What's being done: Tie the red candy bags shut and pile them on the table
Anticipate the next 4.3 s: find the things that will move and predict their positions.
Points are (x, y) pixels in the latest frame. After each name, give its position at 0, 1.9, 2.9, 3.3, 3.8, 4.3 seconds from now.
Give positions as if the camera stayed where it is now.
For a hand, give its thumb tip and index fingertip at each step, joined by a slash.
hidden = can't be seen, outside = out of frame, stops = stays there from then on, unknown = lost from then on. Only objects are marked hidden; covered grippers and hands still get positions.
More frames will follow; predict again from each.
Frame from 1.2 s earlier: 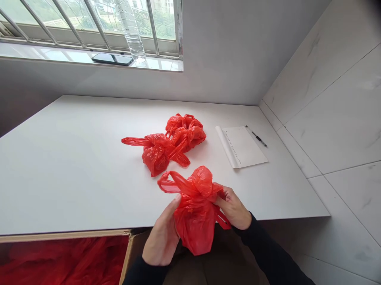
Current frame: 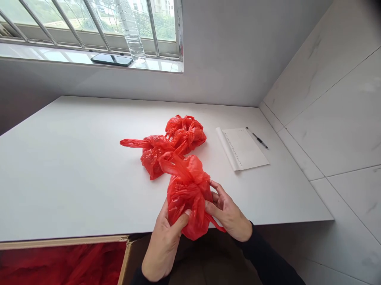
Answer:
knotted red plastic candy bag: (189, 196) (189, 220) outside outside outside hidden
left hand: (193, 208)/(185, 187) (191, 210)/(195, 201) outside outside outside (118, 197)/(116, 190)
right hand: (206, 199)/(204, 180) (206, 213)/(200, 211) (194, 243)/(186, 237) (194, 242)/(188, 231) (194, 238)/(189, 229) (186, 223)/(180, 228)

